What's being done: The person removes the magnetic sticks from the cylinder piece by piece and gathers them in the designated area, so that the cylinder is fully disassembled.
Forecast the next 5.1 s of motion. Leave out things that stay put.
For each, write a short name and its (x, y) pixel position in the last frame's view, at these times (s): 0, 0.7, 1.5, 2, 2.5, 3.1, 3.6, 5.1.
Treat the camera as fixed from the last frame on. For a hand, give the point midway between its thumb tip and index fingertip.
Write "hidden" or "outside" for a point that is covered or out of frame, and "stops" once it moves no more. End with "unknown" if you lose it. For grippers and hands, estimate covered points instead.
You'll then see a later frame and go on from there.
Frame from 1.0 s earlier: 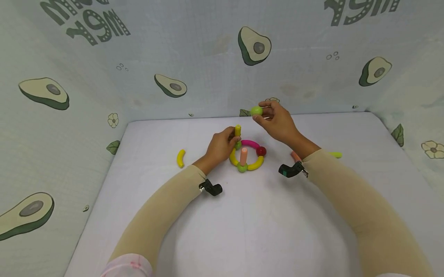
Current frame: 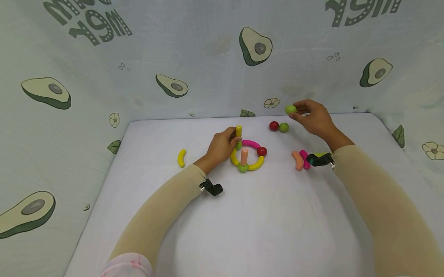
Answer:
green ball: (291, 110) (296, 121) (295, 127) stops
right hand: (302, 109) (306, 120) (305, 126) (307, 124) (301, 122) (281, 140) (266, 155) (254, 160)

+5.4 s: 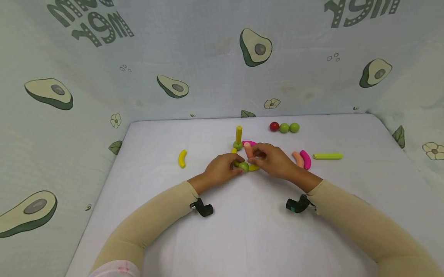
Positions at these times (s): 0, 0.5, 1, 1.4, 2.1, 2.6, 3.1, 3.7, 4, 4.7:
straight peach stick: (249, 152) (257, 153) (275, 146) (289, 143) (310, 142) (316, 144) (323, 147) (324, 149) stops
right hand: (258, 158) (274, 154) (293, 149) (307, 145) (327, 144) (335, 144) (342, 147) (344, 147) (344, 146) (335, 137)

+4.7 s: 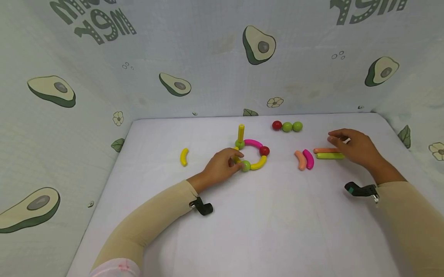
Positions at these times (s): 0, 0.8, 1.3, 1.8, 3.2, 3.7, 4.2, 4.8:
straight yellow stick: (241, 133) (241, 133) (241, 133) (241, 133) (244, 128) (246, 129) (252, 133) (271, 133)
left hand: (251, 162) (246, 146) (248, 143) stops
right hand: (339, 137) (293, 137) (270, 139) (255, 139) (252, 137) (257, 135) (267, 136) (287, 134)

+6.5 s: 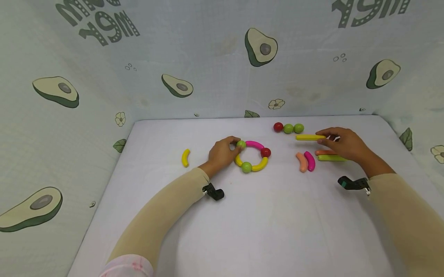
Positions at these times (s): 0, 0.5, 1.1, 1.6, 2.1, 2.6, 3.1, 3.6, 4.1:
straight yellow stick: (311, 138) (320, 140) (327, 144) (329, 147) stops
left hand: (250, 144) (250, 144) (250, 144) (250, 144) (249, 143) (245, 150) (248, 160) stops
right hand: (327, 139) (336, 141) (344, 144) (348, 144) (337, 139) (296, 146) (271, 157) stops

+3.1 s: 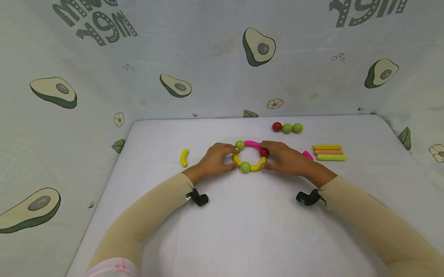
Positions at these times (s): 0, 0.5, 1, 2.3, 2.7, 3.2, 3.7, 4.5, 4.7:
curved yellow stick: (236, 158) (236, 158) (235, 158) (226, 162) (222, 160) (208, 158) (196, 156) (181, 155) (179, 155)
left hand: (246, 160) (248, 159) (249, 160) (239, 165) (234, 162) (219, 160) (208, 158) (192, 158) (189, 158)

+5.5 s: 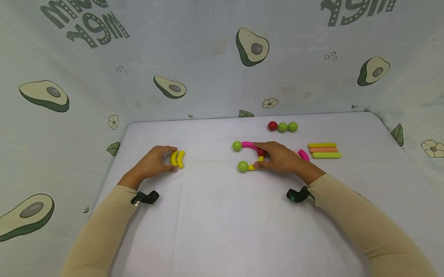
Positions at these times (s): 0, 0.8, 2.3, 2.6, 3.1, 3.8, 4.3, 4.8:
green ball: (242, 166) (242, 166) (237, 165) (236, 164) (234, 166) (221, 157) (214, 147) (207, 139)
left hand: (183, 160) (197, 153) (247, 166) (247, 166) (244, 168) (231, 158) (223, 148) (216, 139)

